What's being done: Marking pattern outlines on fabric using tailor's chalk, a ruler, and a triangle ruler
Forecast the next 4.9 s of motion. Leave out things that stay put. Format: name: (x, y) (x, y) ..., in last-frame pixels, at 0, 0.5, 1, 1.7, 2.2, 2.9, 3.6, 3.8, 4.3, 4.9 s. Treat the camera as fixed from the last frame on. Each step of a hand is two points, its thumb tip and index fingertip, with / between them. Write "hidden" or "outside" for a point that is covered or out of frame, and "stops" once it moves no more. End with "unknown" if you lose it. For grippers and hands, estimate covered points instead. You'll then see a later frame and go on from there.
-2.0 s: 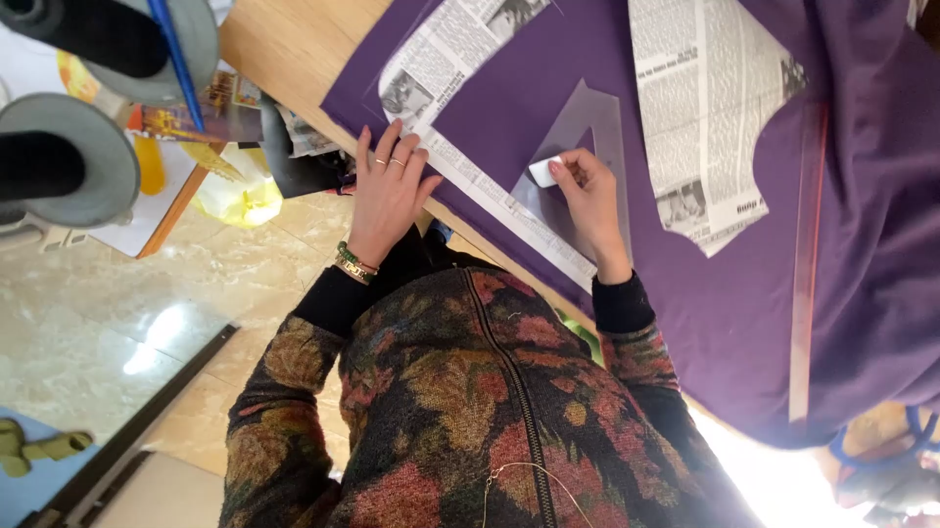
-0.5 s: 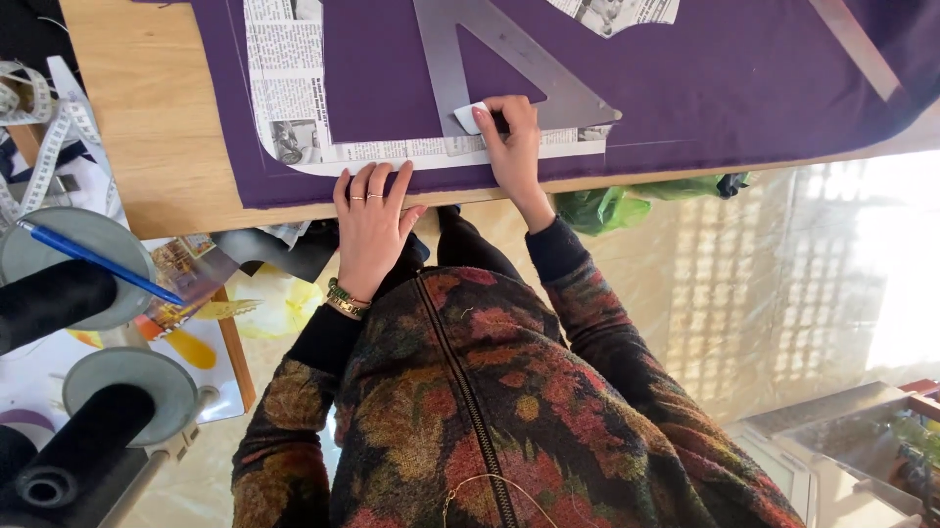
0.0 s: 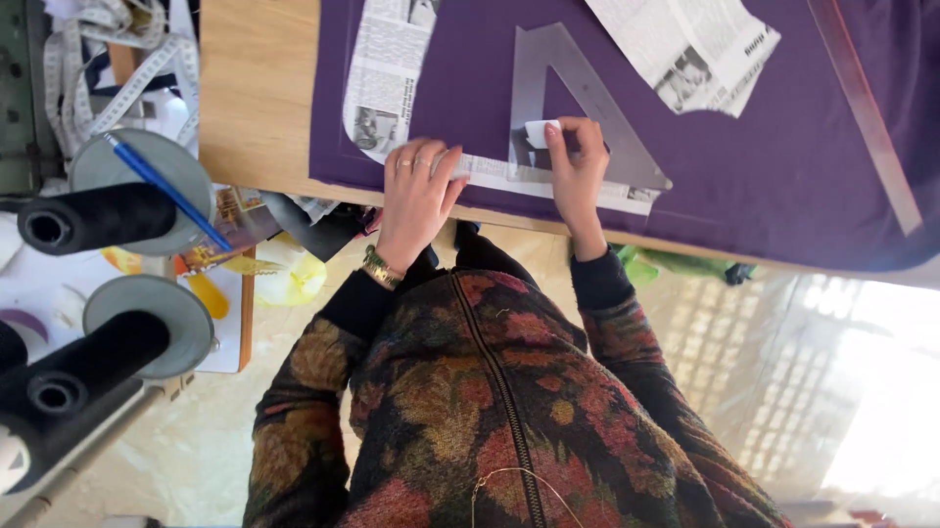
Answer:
white tailor's chalk: (540, 133) (524, 66) outside outside outside outside outside outside (440, 7) (438, 85)
left hand: (466, 173)/(458, 152) (426, 5)/outside (418, 2)/outside (418, 9)/outside (422, 14)/outside (420, 41)/outside (418, 43)/outside (416, 53)/outside stops
right hand: (551, 127)/(551, 134) (531, 52)/(531, 63) outside outside outside outside outside outside (442, 0)/outside (438, 76)/(441, 73)

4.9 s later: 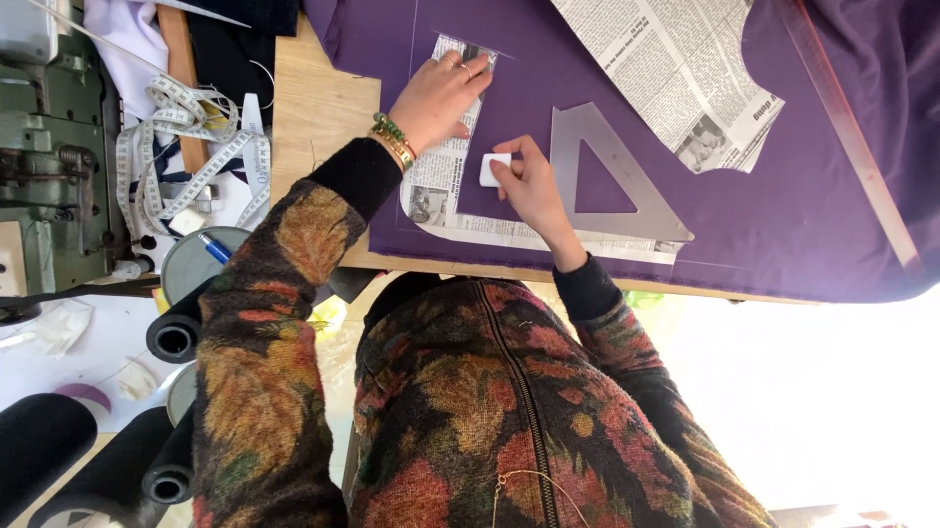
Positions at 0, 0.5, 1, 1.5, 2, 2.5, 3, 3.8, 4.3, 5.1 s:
white tailor's chalk: (495, 169) (485, 153) (479, 148) (473, 188) (473, 184) (466, 203) (515, 196) (444, 134) (407, 174) (418, 71)
left hand: (463, 138)/(489, 73) (452, 154)/(457, 139) (454, 171)/(456, 138) (458, 176)/(455, 139) (452, 197)/(462, 117) (455, 199)/(462, 115) (454, 197)/(462, 116) (493, 177)/(440, 158) (491, 173)/(445, 159) (493, 174)/(437, 152)
right hand: (495, 162)/(497, 158) (487, 149)/(491, 144) (482, 144)/(484, 137) (473, 191)/(470, 182) (473, 179)/(478, 174) (467, 210)/(467, 202) (516, 198)/(520, 175) (441, 139)/(439, 136) (400, 164)/(411, 170) (417, 61)/(428, 62)

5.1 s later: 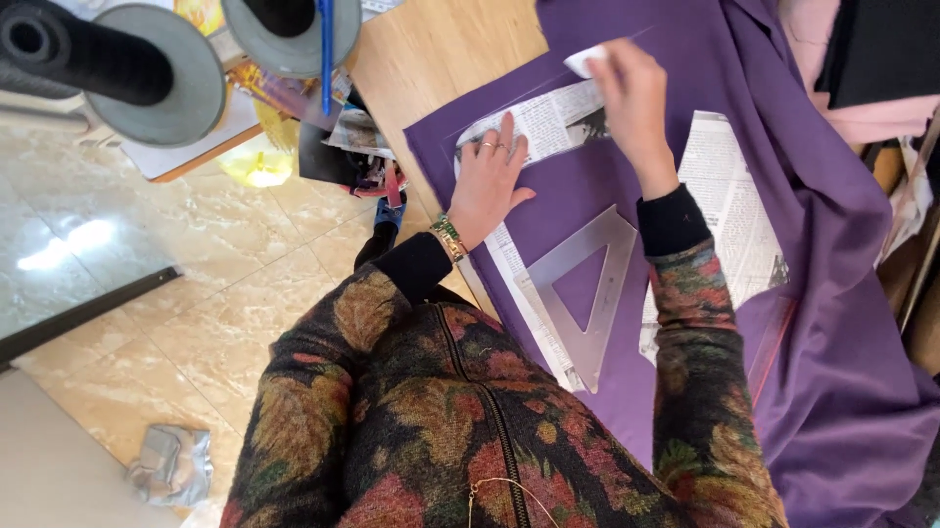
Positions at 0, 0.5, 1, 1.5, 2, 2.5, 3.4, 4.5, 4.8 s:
white tailor's chalk: (585, 62) (655, 102) (580, 92) (531, 104) (610, 70) (574, 85) (602, 74) (635, 152) (595, 210)
left hand: (533, 192)/(521, 132) (563, 179)/(558, 129) (576, 174)/(573, 121) (577, 180)/(571, 124) (576, 187)/(572, 122) (584, 177)/(584, 111) (585, 181)/(596, 110) (587, 182)/(594, 117) (531, 212)/(533, 179)
right hand: (593, 55)/(596, 65) (661, 93)/(654, 102) (583, 90)/(580, 95) (547, 85)/(545, 103) (616, 63)/(634, 76) (586, 70)/(593, 87) (631, 62)/(627, 81) (639, 151)/(637, 155) (596, 210)/(596, 215)

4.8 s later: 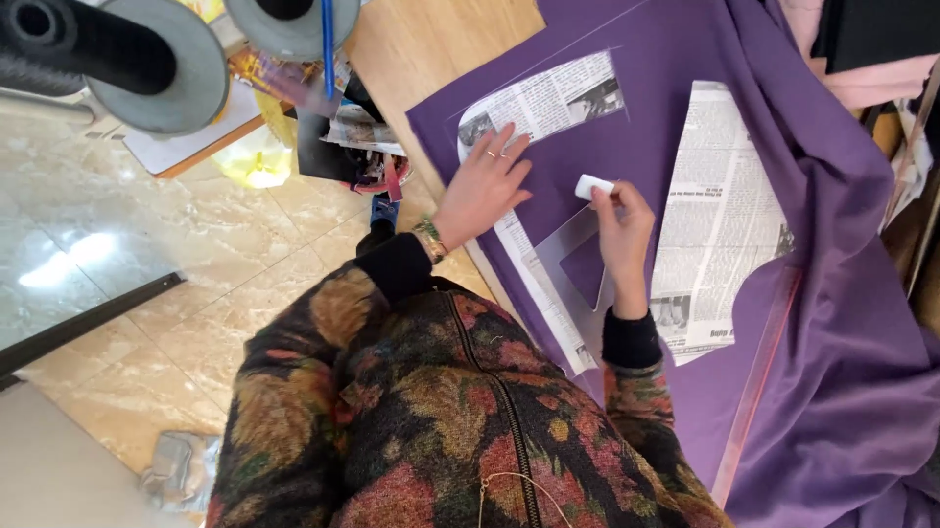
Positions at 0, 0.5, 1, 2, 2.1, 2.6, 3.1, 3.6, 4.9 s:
white tailor's chalk: (593, 188) (499, 208) (466, 123) (451, 134) (456, 140) (452, 120) (454, 145) (449, 132) (459, 162)
left hand: (531, 194)/(530, 161) (501, 121)/(503, 122) (482, 129)/(491, 111) (472, 132)/(492, 113) (472, 135)/(491, 115) (468, 133)/(499, 116) (452, 144)/(507, 117) (449, 145)/(515, 117) (455, 167)/(520, 113)
right hand: (595, 188)/(595, 192) (504, 210)/(500, 212) (459, 128)/(483, 118) (447, 145)/(452, 127) (451, 152)/(465, 132) (455, 135)/(457, 112) (465, 159)/(466, 140) (462, 153)/(452, 136) (486, 193)/(464, 164)

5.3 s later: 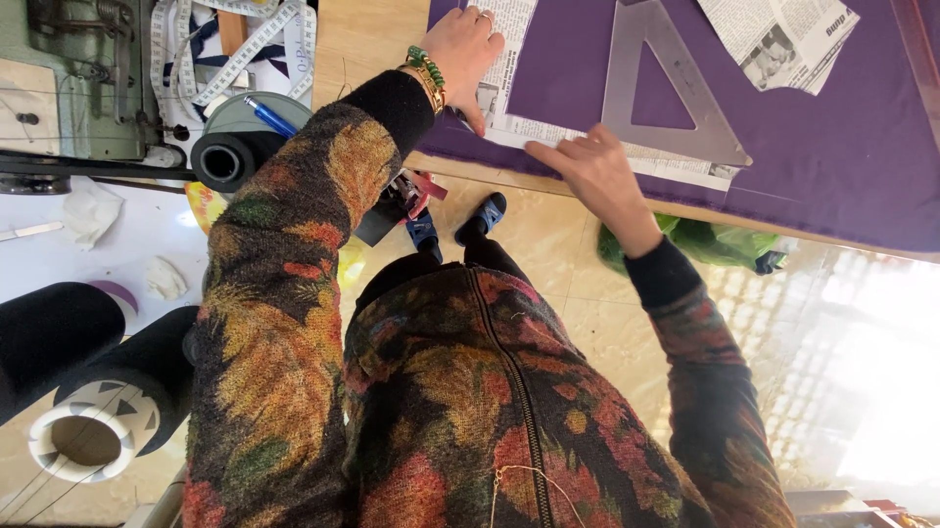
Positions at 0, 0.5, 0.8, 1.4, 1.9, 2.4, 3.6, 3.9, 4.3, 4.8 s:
white tailor's chalk: (523, 145) (595, 97) (570, 32) (451, 89) (458, 102) (549, 30) (520, 131) (521, 130) (518, 128) (586, 140)
left hand: (483, 138)/(486, 43) (535, 104)/(525, 65) (551, 134)/(522, 84) (543, 99)/(491, 72) (543, 98)/(492, 68) (535, 101)/(491, 69) (514, 131)/(496, 110) stops
right hand: (564, 141)/(533, 146) (605, 99)/(601, 96) (579, 25)/(576, 26) (447, 82)/(455, 84) (442, 61)/(466, 67) (550, 29)/(546, 30) (530, 129)/(528, 135) (531, 130)/(528, 131) (542, 130)/(528, 126) (618, 143)/(592, 139)

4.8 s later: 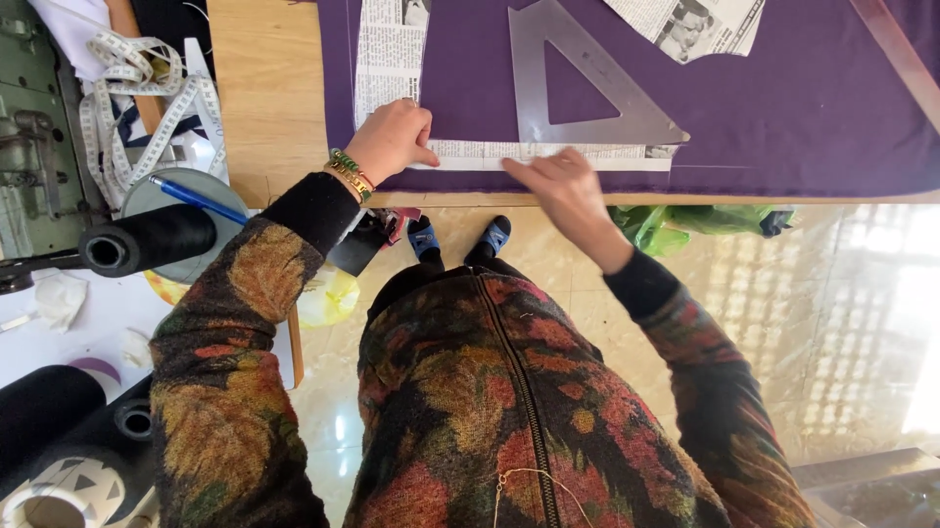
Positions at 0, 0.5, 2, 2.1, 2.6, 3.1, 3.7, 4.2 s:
white tailor's chalk: (502, 164) (597, 219) (716, 177) (729, 177) (662, 161) (576, 159) (557, 205) (567, 201)
left hand: (439, 165)/(417, 151) (448, 172)/(433, 148) (648, 162)/(648, 174) (647, 163)/(642, 173) (620, 259)/(620, 246) (577, 257)/(570, 247) (572, 291)/(562, 291) (559, 283)/(553, 278)
right hand: (535, 162)/(506, 163) (594, 227)/(599, 210) (731, 176)/(728, 182) (735, 181)/(739, 181) (656, 163)/(657, 164) (577, 157)/(580, 159) (558, 209)/(562, 205) (568, 206)/(571, 203)

